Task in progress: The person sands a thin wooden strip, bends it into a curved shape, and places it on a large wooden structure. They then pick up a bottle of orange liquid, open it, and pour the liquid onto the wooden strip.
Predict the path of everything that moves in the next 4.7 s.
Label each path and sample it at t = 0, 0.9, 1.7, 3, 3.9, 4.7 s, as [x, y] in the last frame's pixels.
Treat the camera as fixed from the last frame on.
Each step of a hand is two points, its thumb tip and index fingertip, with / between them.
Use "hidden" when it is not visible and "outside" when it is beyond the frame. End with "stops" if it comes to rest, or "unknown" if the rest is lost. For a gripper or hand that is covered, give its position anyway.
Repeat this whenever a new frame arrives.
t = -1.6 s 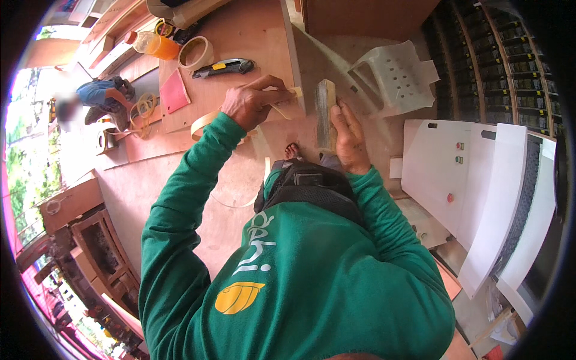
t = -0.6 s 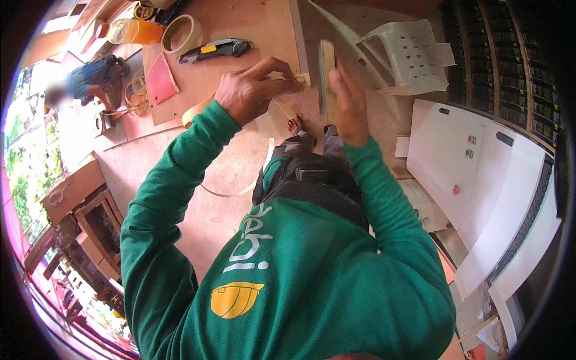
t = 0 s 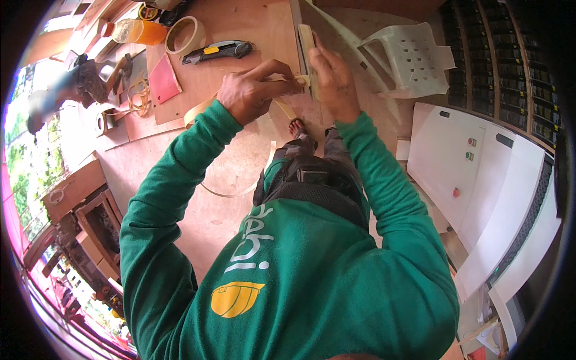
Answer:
sanding block: [308, 56] [325, 97] [336, 91] [314, 91] [325, 123] [318, 102]
thin curled wooden strip: [195, 112] [293, 121] [300, 111] hidden hidden hidden
thin curled wooden strip: [229, 195] [214, 135] [293, 151] [277, 70] stops
left hand: [265, 91]/[299, 88] [285, 106]/[302, 82] [292, 115]/[281, 105] [281, 88]/[299, 80] stops
right hand: [314, 56]/[312, 36] [315, 132]/[312, 133] [315, 118]/[323, 105] [323, 89]/[320, 69] [333, 121]/[332, 100] [327, 99]/[325, 82]

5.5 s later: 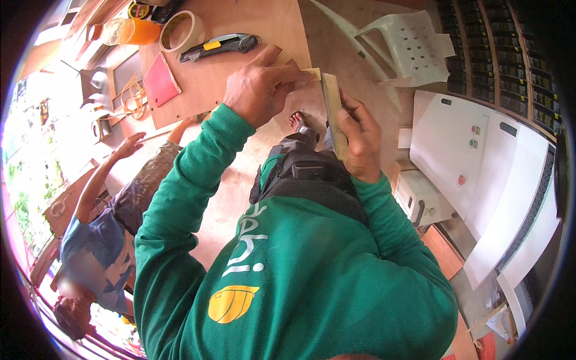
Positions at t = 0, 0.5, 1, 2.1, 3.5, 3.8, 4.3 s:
sanding block: [333, 112] [327, 90] [328, 93] [335, 112] [232, 19] [231, 26] [231, 26]
thin curled wooden strip: hidden hidden hidden hidden [204, 214] [211, 228] [243, 288]
thin curled wooden strip: [288, 65] [290, 64] [291, 62] [287, 64] [226, 222] [223, 235] [243, 290]
left hand: [282, 83]/[306, 77] [282, 82]/[305, 76] [286, 81]/[305, 74] [288, 82]/[307, 76] [180, 189]/[152, 176] [147, 243]/[146, 227] [287, 276]/[273, 269]
right hand: [341, 109]/[336, 92] [335, 85]/[329, 72] [335, 93]/[331, 78] [341, 109]/[338, 93] [226, 31]/[234, 13] [249, 237]/[234, 224] [230, 306]/[235, 303]

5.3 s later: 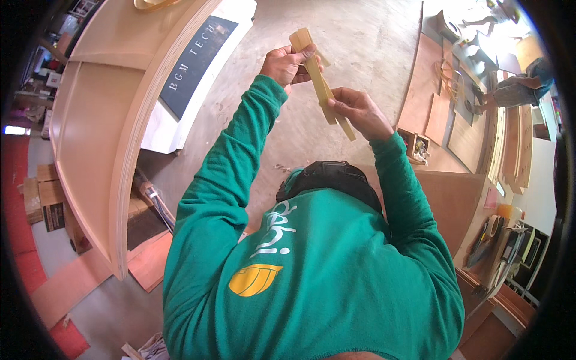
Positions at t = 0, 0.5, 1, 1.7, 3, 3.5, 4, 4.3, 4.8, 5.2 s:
thin curled wooden strip: [326, 92] [349, 70] [355, 73] [358, 87] [369, 58] [360, 72] [310, 97] [374, 67] [376, 75] [374, 69]
thin curled wooden strip: [317, 81] [283, 26] [307, 69] [296, 94] [291, 90] [253, 117] [317, 54] [232, 41] [332, 96] [325, 87]
left hand: [314, 48]/[312, 53] [285, 41]/[291, 38] [313, 89]/[316, 85] [302, 109]/[297, 113] [296, 102]/[290, 113] [249, 134]/[245, 140] [303, 68]/[293, 52] [246, 56]/[236, 64] [341, 103]/[342, 101] [337, 89]/[333, 98]
right hand: [331, 101]/[325, 99] [357, 101]/[346, 94] [342, 99]/[337, 89] [339, 94]/[341, 78] [386, 42]/[383, 23] [444, 32]/[443, 19] [320, 121]/[310, 114] [373, 67]/[356, 69] [407, 50]/[391, 41] [383, 59]/[370, 49]

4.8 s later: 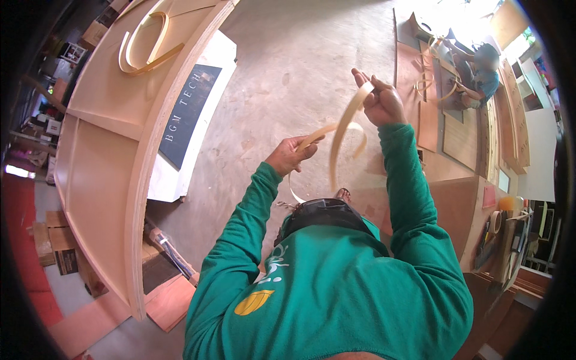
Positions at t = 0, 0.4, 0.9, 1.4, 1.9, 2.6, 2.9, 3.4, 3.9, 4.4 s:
thin curled wooden strip: [351, 108] [346, 105] [316, 88] [315, 136] [285, 162] [254, 26] outside [169, 38] [190, 22] [190, 22]
thin curled wooden strip: [311, 139] [302, 133] [263, 139] [220, 183] [235, 161] [213, 174] [222, 172] [209, 153] [286, 112] [413, 153]
left hand: [319, 146]/[321, 141] [312, 134]/[312, 141] [274, 142]/[269, 154] [218, 195]/[214, 205] [234, 174]/[224, 180] [219, 179]/[222, 179] [224, 187]/[227, 185] [217, 173]/[218, 172] [289, 169]/[289, 169] [351, 187]/[349, 188]
right hand: [375, 76]/[358, 71] [350, 96]/[339, 86] [309, 110]/[311, 84] [381, 87]/[379, 70] [302, 151]/[294, 140] [392, 4]/outside outside [115, 47]/[116, 54] [290, 132]/[282, 131] [393, 176]/[393, 143]

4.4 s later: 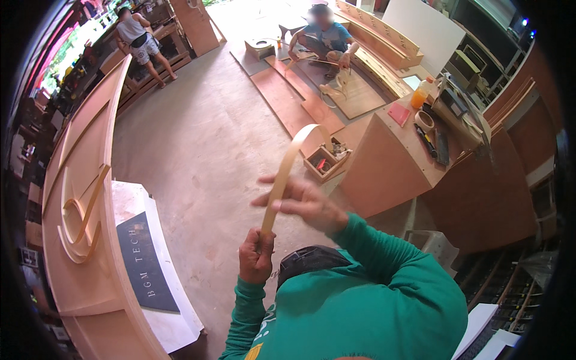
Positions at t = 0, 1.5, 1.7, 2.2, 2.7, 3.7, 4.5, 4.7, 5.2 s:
thin curled wooden strip: [284, 171] [285, 124] [280, 148] [272, 156] [274, 165] [268, 137] [295, 125] [283, 144] [263, 134]
left hand: [269, 234]/[272, 235] [287, 174]/[294, 181] [273, 181]/[274, 196] [236, 234]/[235, 248] [220, 267]/[218, 275] [266, 210]/[250, 191] [277, 189]/[272, 190] [287, 179]/[288, 173] [263, 171]/[267, 175]
right hand: [275, 206]/[259, 183] [287, 149]/[271, 117] [283, 124]/[270, 98] [309, 75]/[294, 59] [344, 65]/[338, 55] [281, 81]/[264, 85] [323, 103]/[310, 100] [273, 169]/[261, 154] [263, 162]/[245, 142]

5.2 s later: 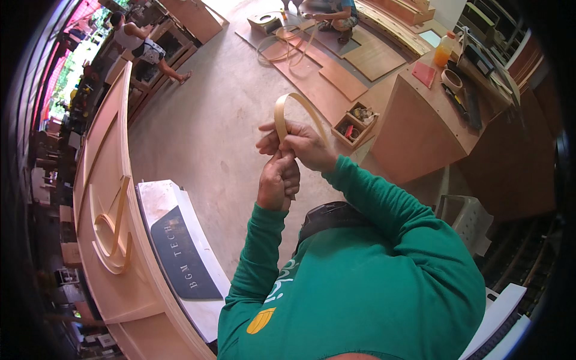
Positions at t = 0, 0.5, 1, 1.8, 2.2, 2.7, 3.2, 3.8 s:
thin curled wooden strip: [281, 112] [292, 127] [302, 134] [320, 156] [306, 169] [248, 240] [292, 189] [355, 198]
left hand: [287, 154]/[292, 157] [274, 194]/[281, 200] [265, 245]/[275, 252] [258, 279]/[267, 284] [236, 284]/[242, 290] [246, 247]/[238, 248] [197, 234]/[198, 233] [293, 232]/[288, 217]
right hand: [286, 143]/[263, 125] [294, 95]/[275, 82] [315, 66]/[297, 56] [359, 39]/[347, 30] [397, 32]/[388, 21] [315, 170]/[310, 154] [312, 202]/[312, 191] [411, 175]/[425, 169]

